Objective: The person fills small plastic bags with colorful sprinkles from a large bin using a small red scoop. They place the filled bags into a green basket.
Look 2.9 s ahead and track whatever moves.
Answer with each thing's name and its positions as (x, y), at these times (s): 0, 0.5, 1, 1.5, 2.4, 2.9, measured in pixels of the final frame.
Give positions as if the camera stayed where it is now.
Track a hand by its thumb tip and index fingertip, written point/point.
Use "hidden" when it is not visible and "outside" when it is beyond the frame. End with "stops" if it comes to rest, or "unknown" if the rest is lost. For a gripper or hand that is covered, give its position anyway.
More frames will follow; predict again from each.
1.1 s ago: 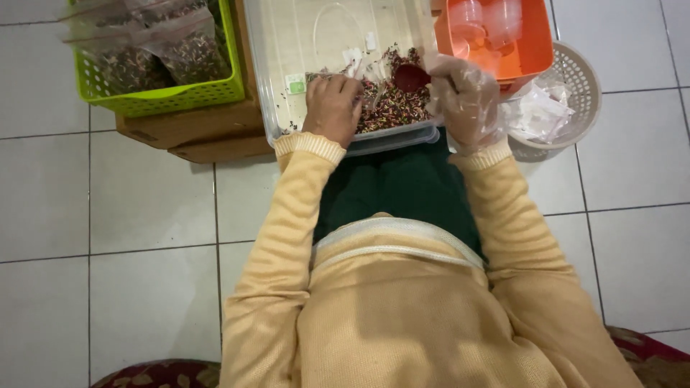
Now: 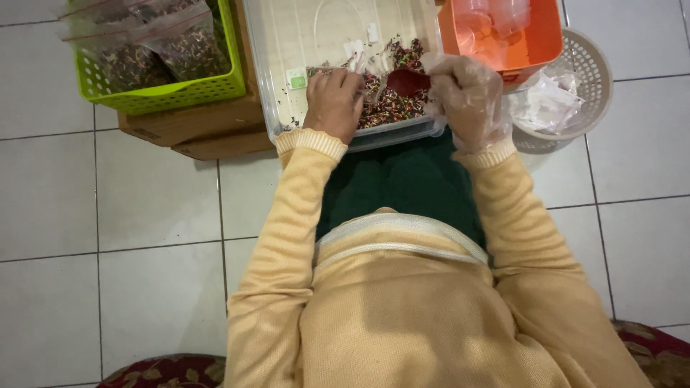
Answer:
small red scoop: (408, 82) (402, 61) (407, 73) (415, 58) (426, 71) (418, 68)
right hand: (446, 73)/(432, 76) (451, 48)/(436, 61) (437, 59)/(427, 65) (462, 43)/(448, 58) (471, 50)/(464, 63) (453, 56)/(440, 64)

